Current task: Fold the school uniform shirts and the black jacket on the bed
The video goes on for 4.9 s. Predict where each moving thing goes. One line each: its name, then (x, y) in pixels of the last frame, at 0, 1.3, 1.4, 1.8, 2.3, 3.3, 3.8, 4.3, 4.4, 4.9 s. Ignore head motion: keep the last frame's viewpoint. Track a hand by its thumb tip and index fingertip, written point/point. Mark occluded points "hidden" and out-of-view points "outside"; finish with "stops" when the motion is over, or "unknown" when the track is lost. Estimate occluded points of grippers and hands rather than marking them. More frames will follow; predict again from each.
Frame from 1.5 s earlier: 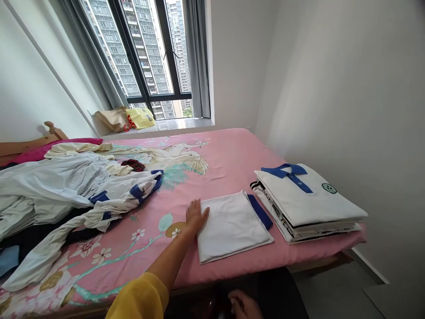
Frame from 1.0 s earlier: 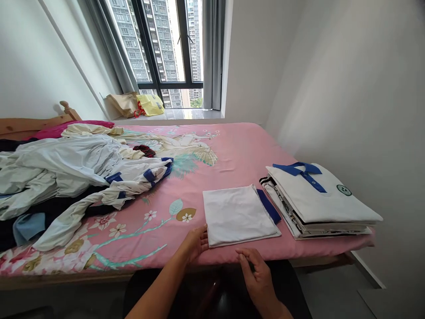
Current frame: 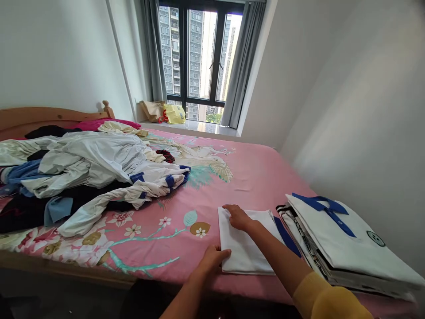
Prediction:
folded white polo shirt with blue collar: (251, 243) (228, 178) (225, 205) (225, 240) (224, 239) (224, 240) (224, 234) (278, 206) (305, 194) (348, 222)
left hand: (235, 251)/(233, 252) (209, 192)/(215, 190) (205, 220)/(213, 217) (195, 283)/(206, 275) (203, 269)/(198, 264) (206, 233)/(207, 228) (213, 241)/(210, 224) unknown
right hand: (233, 220)/(223, 207) (253, 184)/(253, 182) (253, 209)/(252, 207) (266, 263)/(262, 255) (256, 253)/(257, 254) (246, 232)/(242, 231) (250, 235)/(245, 227) (319, 196)/(311, 191) (355, 182)/(339, 174) (396, 230)/(378, 218)

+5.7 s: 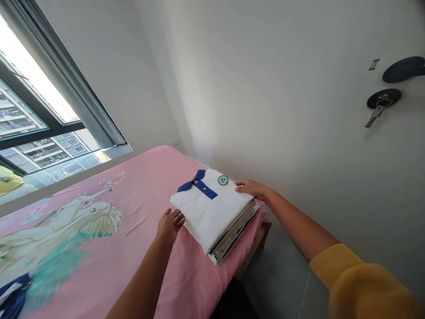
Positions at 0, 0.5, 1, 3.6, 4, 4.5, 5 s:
left hand: (181, 212)/(172, 206) outside unknown
right hand: (235, 189)/(234, 186) (251, 253)/(250, 248) (195, 280)/(199, 272) outside outside outside outside

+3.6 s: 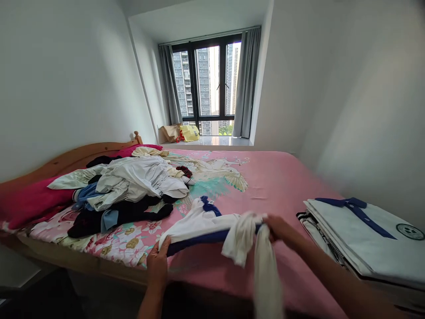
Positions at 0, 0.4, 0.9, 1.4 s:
white and blue long-sleeved uniform top: (216, 230) (226, 234) (231, 240) (237, 240)
left hand: (168, 236)/(170, 235) outside/(270, 286) (202, 262)/(210, 245) (206, 250)/(208, 242)
right hand: (260, 217)/(262, 227) (274, 254)/(272, 244) (283, 291)/(277, 268) (295, 277)/(288, 270)

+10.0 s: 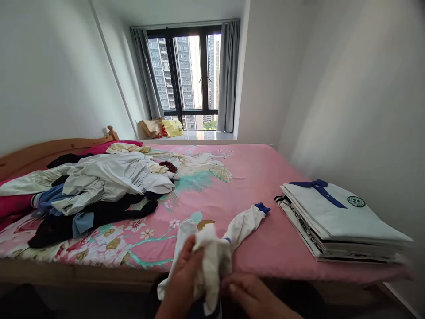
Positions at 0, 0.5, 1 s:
white and blue long-sleeved uniform top: (211, 257) (235, 275) (249, 276)
left hand: (209, 254)/(204, 240) outside (250, 259)/(250, 245)

